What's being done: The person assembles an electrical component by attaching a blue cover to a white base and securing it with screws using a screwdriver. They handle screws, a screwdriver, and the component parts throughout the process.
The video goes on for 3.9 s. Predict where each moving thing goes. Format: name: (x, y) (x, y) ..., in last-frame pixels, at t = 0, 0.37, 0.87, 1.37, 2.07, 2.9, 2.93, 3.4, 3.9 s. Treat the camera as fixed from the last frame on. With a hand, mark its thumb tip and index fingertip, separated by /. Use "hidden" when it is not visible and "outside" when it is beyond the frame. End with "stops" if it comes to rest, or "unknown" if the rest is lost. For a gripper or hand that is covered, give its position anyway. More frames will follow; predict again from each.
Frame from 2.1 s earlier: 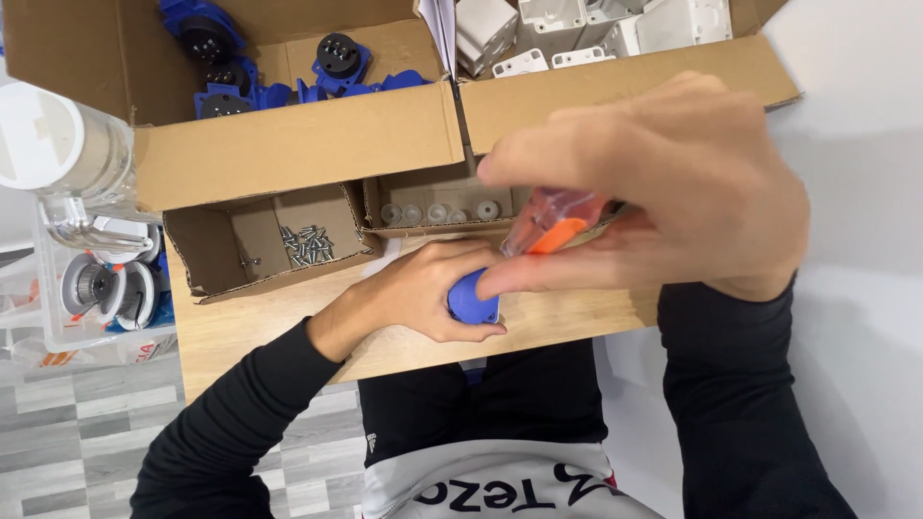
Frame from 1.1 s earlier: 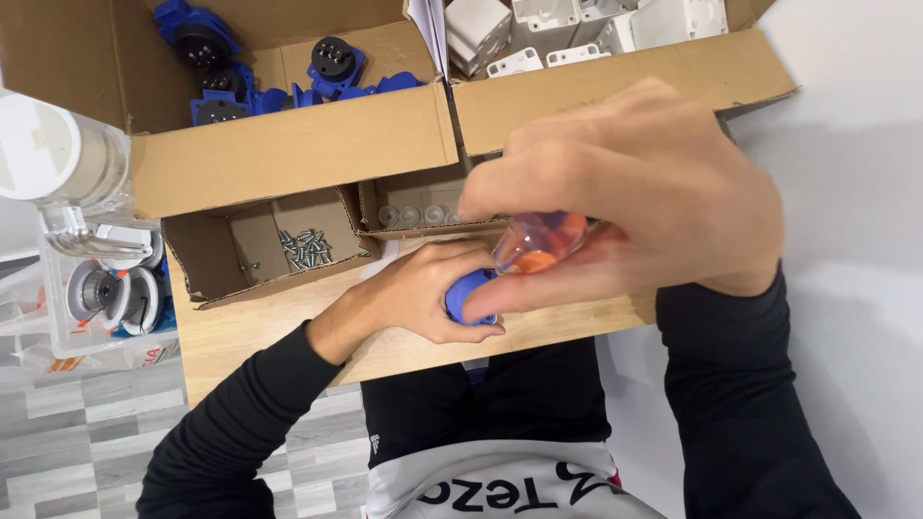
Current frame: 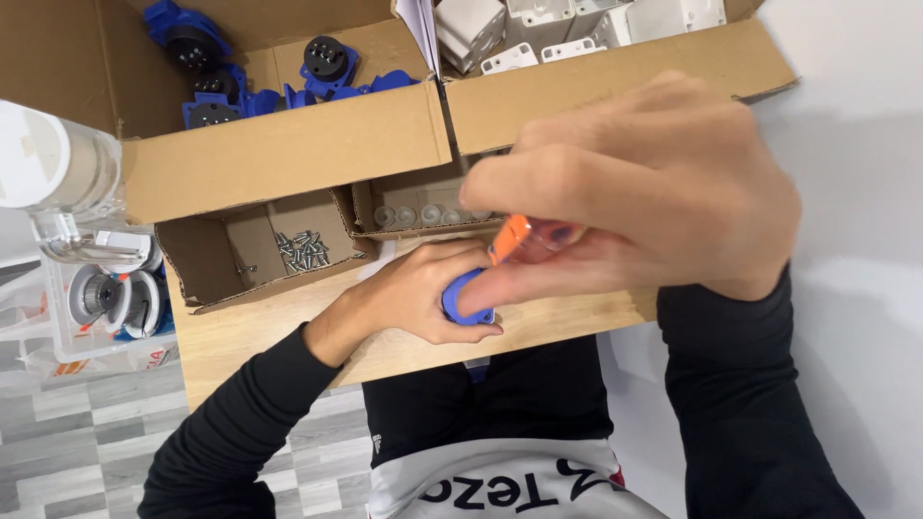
orange-handled screwdriver: (522, 239) (510, 244) (519, 254) (513, 251) (532, 246) (540, 273) (541, 271) (556, 254) (513, 210)
right hand: (459, 296)/(488, 208) (532, 236)/(432, 203) (473, 256)/(456, 228) (486, 295)/(420, 225) (501, 245)/(489, 224) (526, 290)/(502, 259) (530, 284)/(508, 256) (552, 281)/(521, 228) (542, 202)/(473, 132)

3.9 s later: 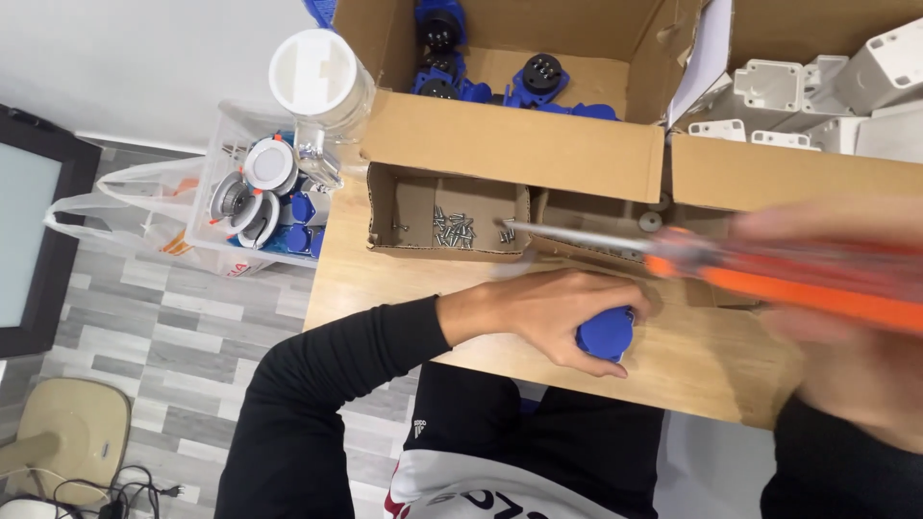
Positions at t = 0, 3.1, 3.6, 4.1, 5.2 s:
orange-handled screwdriver: (736, 265) hidden outside outside (822, 350)
blue socket cover on white base: (606, 334) (671, 368) (671, 368) (671, 368) (620, 347)
small silver screw: hidden (774, 129) (765, 135) (627, 292) hidden
left hand: (619, 378)/(639, 320) (738, 132)/(763, 135) (740, 133)/(757, 143) (633, 322)/(676, 248) (587, 343)/(584, 337)

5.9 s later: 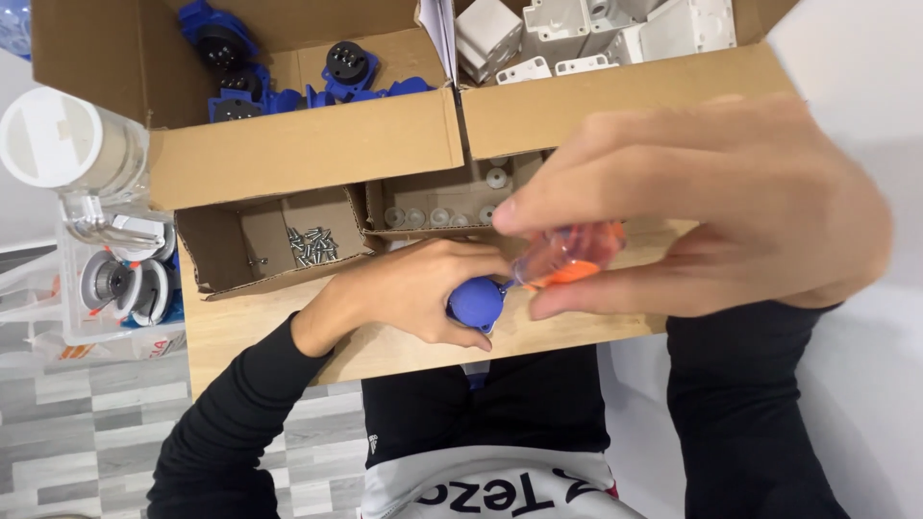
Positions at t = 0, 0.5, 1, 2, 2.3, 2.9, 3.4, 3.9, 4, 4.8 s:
orange-handled screwdriver: (557, 258) (532, 249) (547, 256) (544, 264) (553, 258) (561, 262) (545, 252) (557, 252) (551, 253) (570, 242)
right hand: (537, 296)/(517, 226) (538, 303)/(468, 215) (537, 292)/(498, 229) (552, 267)/(488, 238) (514, 279)/(520, 224) (606, 250)/(499, 218) (487, 287)/(516, 228) (593, 246)/(509, 211) (578, 266)/(511, 228) (578, 278)/(492, 202)

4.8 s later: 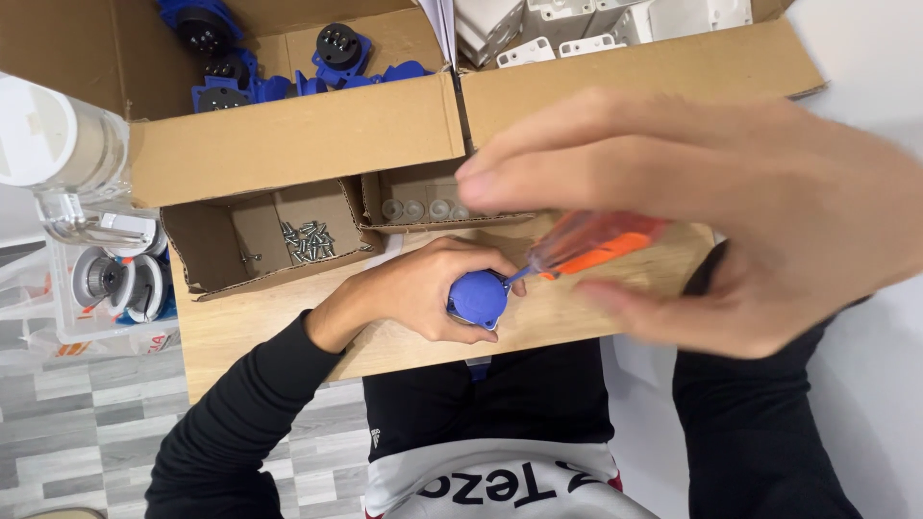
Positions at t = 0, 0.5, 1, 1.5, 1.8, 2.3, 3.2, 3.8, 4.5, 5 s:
orange-handled screwdriver: (580, 245) (580, 253) (551, 261) (582, 276) (577, 271) (572, 227) (545, 268) (575, 271) (588, 249) (479, 246)
left hand: (495, 344)/(518, 291) (495, 345)/(519, 290) (496, 345)/(516, 286) (496, 344)/(520, 285) (497, 343)/(520, 284) (498, 346)/(522, 291) (499, 347)/(519, 285) (496, 344)/(521, 285) (504, 336)/(510, 282) (503, 327)/(517, 281)
right hand: (588, 282)/(495, 203) (550, 272)/(531, 216) (531, 331)/(489, 219) (542, 309)/(504, 264) (507, 322)/(510, 253) (633, 224)/(547, 281) (516, 364)/(529, 234) (594, 296)/(513, 240) (586, 266)/(593, 162) (544, 257)/(504, 207)

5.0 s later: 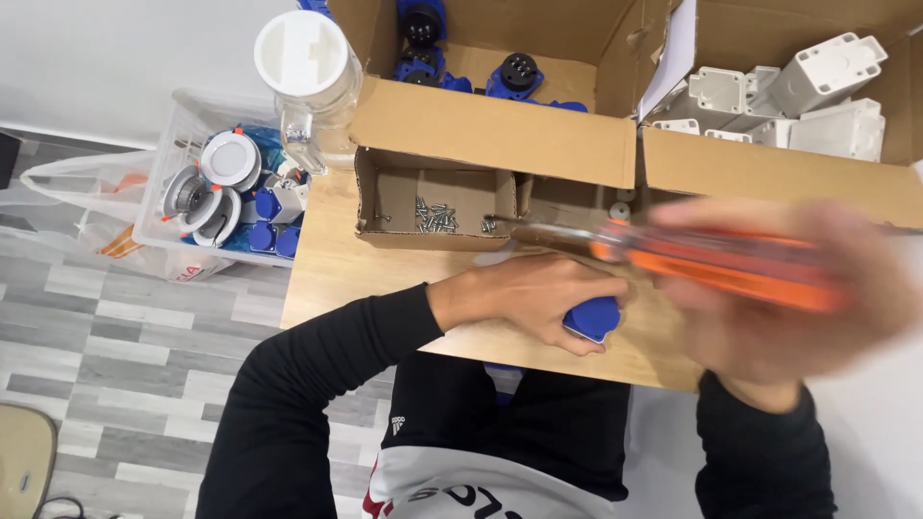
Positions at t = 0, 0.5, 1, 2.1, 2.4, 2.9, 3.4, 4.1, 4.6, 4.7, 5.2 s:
orange-handled screwdriver: (678, 254) (505, 224) (627, 241) (787, 433) (766, 424) (758, 426) (811, 437) (891, 402) (828, 370) (823, 366) (823, 339)
blue socket cover on white base: (591, 319) (590, 323) (602, 327) (603, 327) (603, 327) (603, 327) (603, 327) (599, 347) stops
small silver screw: hidden hidden (493, 224) (553, 354) (548, 357) (556, 367) (620, 437) (691, 409) (684, 404) (680, 401) (666, 384)
left hand: (593, 346)/(620, 309) (600, 351)/(611, 307) (616, 373)/(623, 342) (549, 349)/(550, 331) (541, 349)/(547, 341) (537, 355)/(548, 350) (591, 374)/(610, 341) (592, 376)/(612, 329) (590, 379)/(613, 316) stops
right hand: (726, 279)/(738, 225) (489, 234)/(495, 184) (632, 251)/(722, 217) (873, 484)/outside (849, 468)/outside (808, 460)/(922, 452) (851, 450)/outside outside (834, 368)/outside (810, 366)/outside (717, 316)/(907, 280)

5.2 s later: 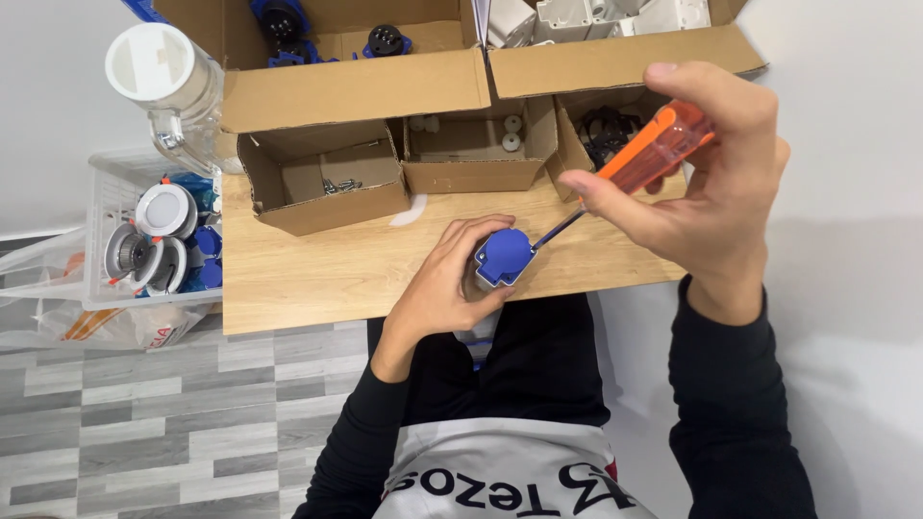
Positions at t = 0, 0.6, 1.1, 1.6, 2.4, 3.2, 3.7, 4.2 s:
orange-handled screwdriver: (635, 163) (627, 167) (625, 154) (625, 167) (620, 161) (617, 160) (612, 166) (613, 169)
small silver screw: (532, 249) (536, 246) (539, 246) (547, 245) stops
right hand: (561, 178)/(664, 82) (629, 194)/(669, 63) (553, 174)/(653, 67) (642, 186)/(647, 73) (536, 199)/(625, 84) (560, 176)/(613, 91) (546, 187)/(609, 86) (591, 206)/(620, 92)

